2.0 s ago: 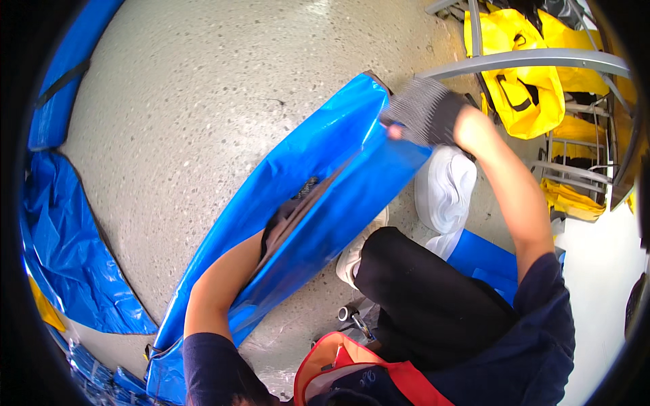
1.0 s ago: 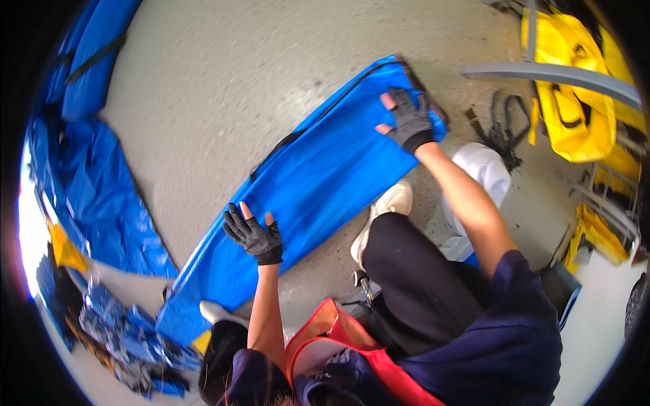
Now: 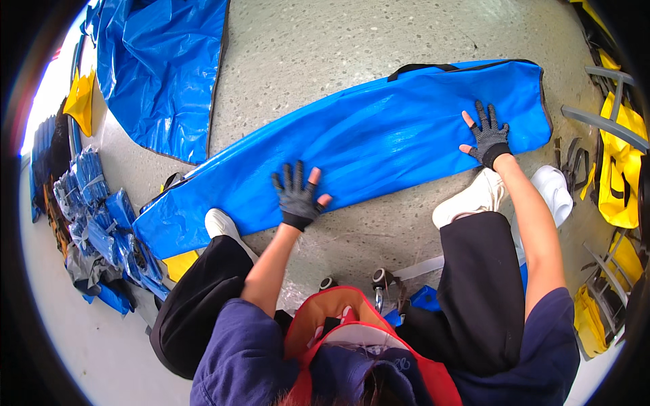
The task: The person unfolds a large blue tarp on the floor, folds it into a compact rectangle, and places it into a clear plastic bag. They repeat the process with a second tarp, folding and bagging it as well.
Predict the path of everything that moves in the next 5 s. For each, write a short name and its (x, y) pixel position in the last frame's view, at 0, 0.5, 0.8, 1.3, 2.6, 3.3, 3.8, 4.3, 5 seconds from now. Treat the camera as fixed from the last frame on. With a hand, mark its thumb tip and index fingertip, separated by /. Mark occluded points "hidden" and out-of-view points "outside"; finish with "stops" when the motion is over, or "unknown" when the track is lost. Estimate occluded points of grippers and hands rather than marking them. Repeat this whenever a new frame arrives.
long blue tarp bag with black straps: (345, 152) (338, 151) (341, 151) (336, 151) (209, 210) (228, 198) (237, 192) (229, 195) (206, 202)
left hand: (341, 193)/(328, 162) (336, 146)/(317, 122) (334, 169)/(321, 137) (363, 142)/(325, 107) (158, 229)/(161, 223) (149, 227)/(153, 223) (161, 217)/(162, 216) (161, 198)/(162, 196) (175, 206)/(164, 202)
right hand: (463, 147)/(465, 113) (457, 151)/(473, 153) (469, 151)/(471, 150) (472, 153)/(467, 139) (255, 215)/(252, 186) (251, 223)/(249, 213) (274, 236)/(276, 231) (311, 200)/(317, 172) (191, 201)/(178, 188)

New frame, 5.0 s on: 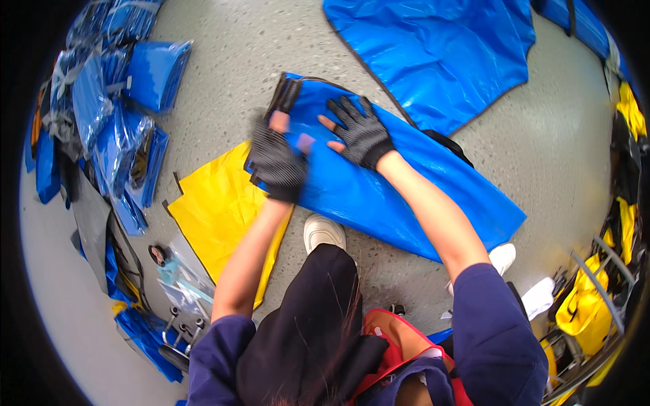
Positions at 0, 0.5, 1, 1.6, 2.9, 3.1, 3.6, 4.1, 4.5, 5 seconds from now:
long blue tarp bag with black straps: (386, 178) (364, 172) (410, 187) (419, 194) (433, 211) (438, 212) (432, 207) (411, 198) (412, 199) (400, 188)
left hand: (321, 143)/(300, 121) (359, 179)/(351, 152) (381, 190)/(378, 166) (394, 211)/(383, 177) (454, 264)/(466, 233) (461, 247)/(474, 214) (427, 215)/(447, 195) (430, 189)/(437, 161) (419, 204)/(424, 178) (369, 190)/(365, 157)
right hand: (331, 149)/(324, 118) (304, 129)/(281, 113) (410, 183)/(407, 178) (388, 173)/(383, 144) (483, 238)/(498, 238) (493, 245)/(492, 245) (428, 229)/(431, 226) (395, 243)/(410, 225) (450, 236)/(465, 222) (357, 193)/(398, 153)

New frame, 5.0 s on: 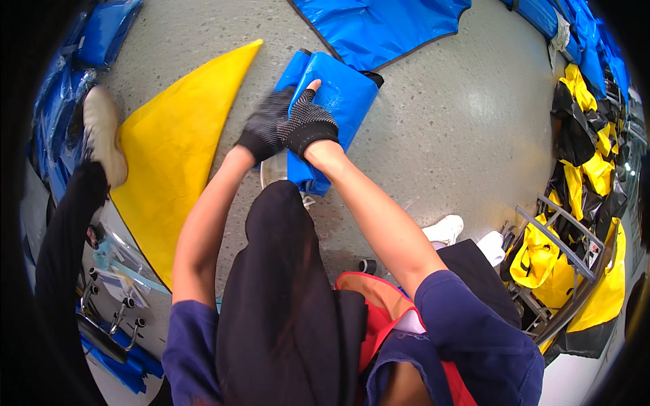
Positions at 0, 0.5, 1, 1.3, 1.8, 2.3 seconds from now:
long blue tarp bag with black straps: (327, 117) (311, 118) (308, 130) (341, 100) outside (294, 369)
left hand: (295, 122)/(291, 89) (278, 107)/(269, 108) (273, 157)/(253, 132) (311, 166)/(299, 135) unknown
right hand: (282, 121)/(324, 83) (264, 127)/(280, 93) (271, 115)/(274, 115) (295, 126)/(328, 119) outside/(478, 397) (276, 391)/(229, 348)

